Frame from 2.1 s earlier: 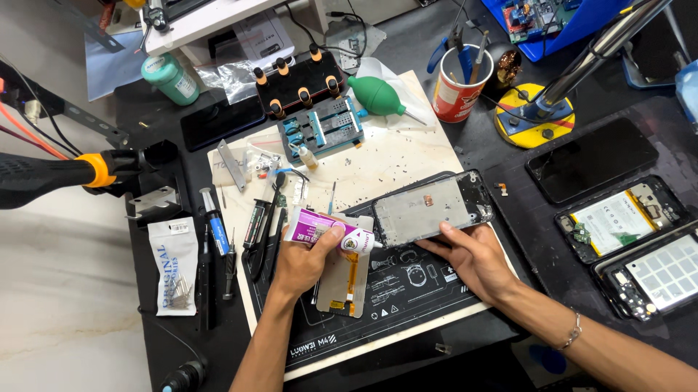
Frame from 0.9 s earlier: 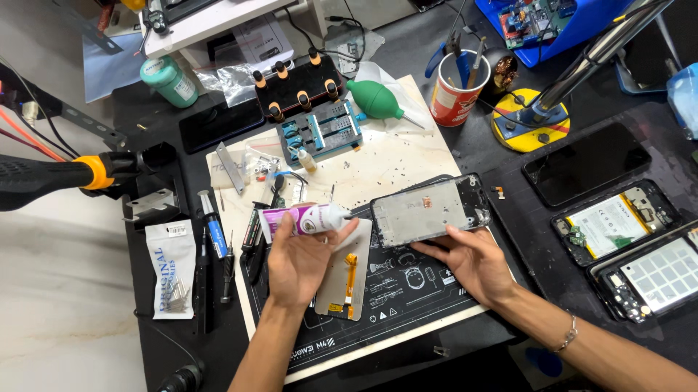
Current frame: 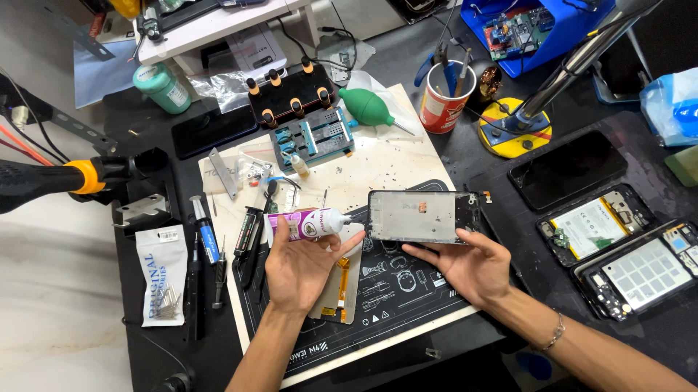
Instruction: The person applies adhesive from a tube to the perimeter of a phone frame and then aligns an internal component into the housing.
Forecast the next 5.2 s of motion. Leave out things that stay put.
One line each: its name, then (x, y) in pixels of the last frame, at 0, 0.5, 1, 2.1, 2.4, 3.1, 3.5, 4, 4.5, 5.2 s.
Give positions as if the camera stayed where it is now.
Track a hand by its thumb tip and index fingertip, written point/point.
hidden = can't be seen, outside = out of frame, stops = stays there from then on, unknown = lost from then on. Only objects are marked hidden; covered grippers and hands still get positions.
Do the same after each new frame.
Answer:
purple and white adhesive tube: (306, 224) (307, 227) (302, 224) (319, 231) (319, 230) (326, 235) (324, 233) (321, 232) stops
left hand: (280, 218)/(316, 219) (282, 220)/(317, 221) (278, 217)/(313, 217) (326, 226)/(329, 219) (324, 225)/(329, 222) (331, 227)/(335, 221) (329, 227)/(332, 220) (324, 224)/(329, 219) (322, 225)/(326, 216) (320, 223)/(324, 214)
right hand: (462, 230)/(421, 218) (477, 216)/(427, 202) (478, 200)/(408, 206) (469, 203)/(411, 202) (466, 207)/(414, 202) (464, 217)/(418, 204) (464, 215)/(419, 204) (465, 215)/(418, 208) (466, 214)/(422, 204) (466, 215)/(423, 204)

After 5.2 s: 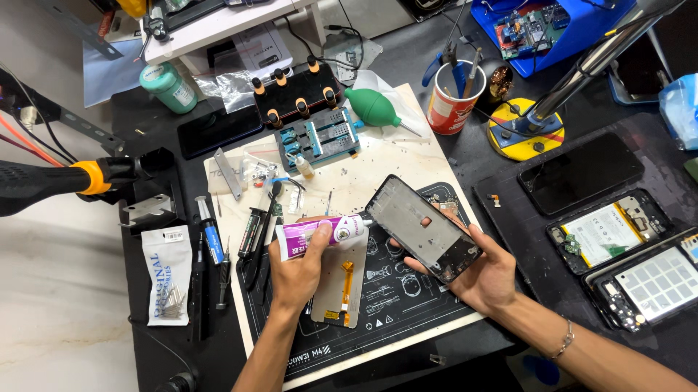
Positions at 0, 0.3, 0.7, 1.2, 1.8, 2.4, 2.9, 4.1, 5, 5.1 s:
purple and white adhesive tube: (321, 235) (319, 234) (318, 233) (316, 231) (316, 233) (313, 231) (318, 237) (343, 249) stops
left hand: (324, 227)/(328, 218) (323, 226)/(327, 219) (322, 226)/(325, 219) (320, 224)/(325, 222) (320, 225)/(324, 219) (317, 223)/(320, 216) (322, 228)/(328, 222) (349, 245)/(355, 238) stops

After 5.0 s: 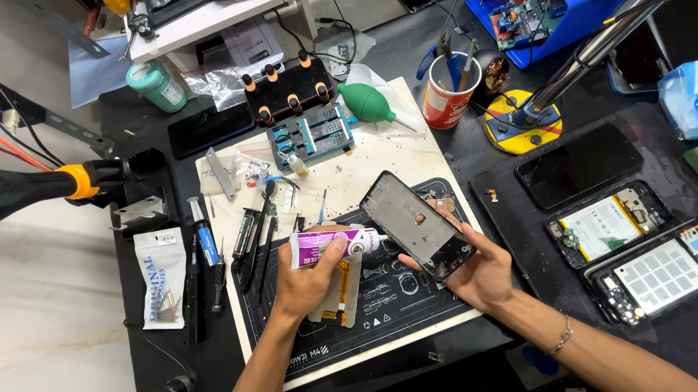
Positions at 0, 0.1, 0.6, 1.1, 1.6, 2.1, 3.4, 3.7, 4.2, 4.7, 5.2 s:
left hand: (342, 241)/(349, 232) (343, 242)/(351, 234) (340, 241)/(348, 232) (340, 240)/(349, 232) (340, 239)/(347, 231) (338, 239)/(346, 230) (331, 234)/(336, 224) (335, 237)/(342, 227) (339, 238)/(346, 230) (344, 243)/(351, 235) (351, 245)/(357, 237)

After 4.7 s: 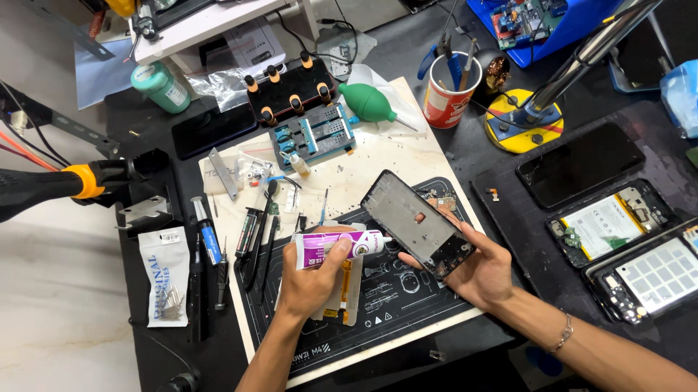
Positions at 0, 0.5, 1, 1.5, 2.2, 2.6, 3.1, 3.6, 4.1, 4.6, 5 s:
purple and white adhesive tube: (340, 246) (345, 249) (347, 250) (346, 248) (351, 251) (351, 252) (353, 254) (354, 257) (356, 258) (355, 258) (360, 262)
left hand: (345, 242)/(352, 235) (352, 244)/(358, 237) (353, 247)/(358, 238) (353, 245)/(358, 237) (356, 248)/(360, 238) (357, 249)/(362, 238) (359, 250)/(363, 244) (360, 253)/(364, 244) (363, 254)/(368, 250) (362, 253)/(367, 245) (366, 258)/(373, 248)

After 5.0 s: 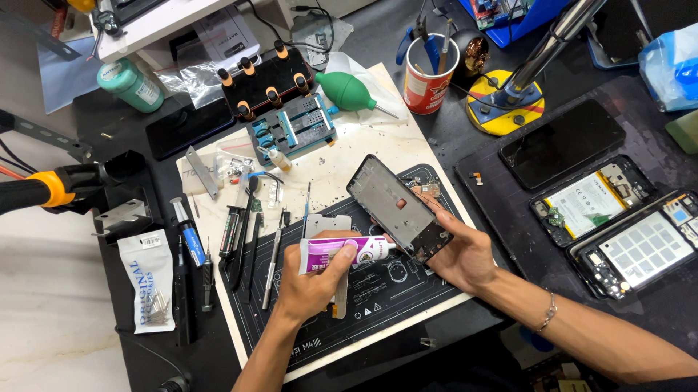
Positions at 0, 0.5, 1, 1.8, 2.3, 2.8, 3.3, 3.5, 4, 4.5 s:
purple and white adhesive tube: (345, 253) (345, 252) (346, 253) (350, 256) (352, 258) (354, 259) (358, 263) (360, 264) stops
left hand: (350, 248)/(357, 239) (351, 248)/(357, 237) (353, 249)/(360, 241) (357, 253)/(363, 246) (359, 255)/(366, 246) (361, 257)/(369, 248) (366, 261)/(372, 250) (368, 262)/(374, 251) (371, 263)/(376, 252) (373, 264)/(380, 253)

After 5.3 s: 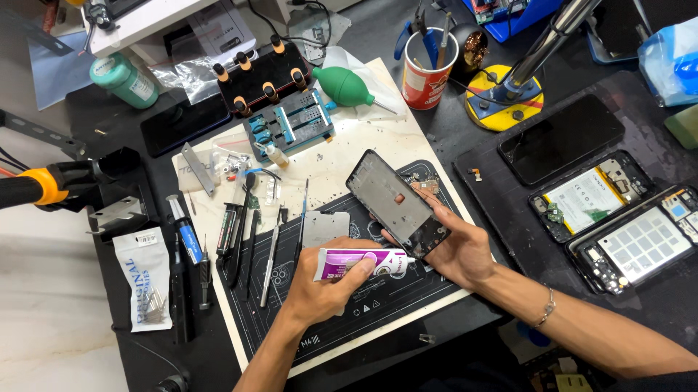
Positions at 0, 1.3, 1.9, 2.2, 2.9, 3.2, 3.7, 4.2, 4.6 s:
purple and white adhesive tube: (362, 264) (333, 256) (358, 265) (364, 262) stops
left hand: (371, 262)/(379, 250) (335, 259)/(347, 246) (359, 271)/(370, 256) (367, 269)/(377, 247) (369, 265)/(375, 248) stops

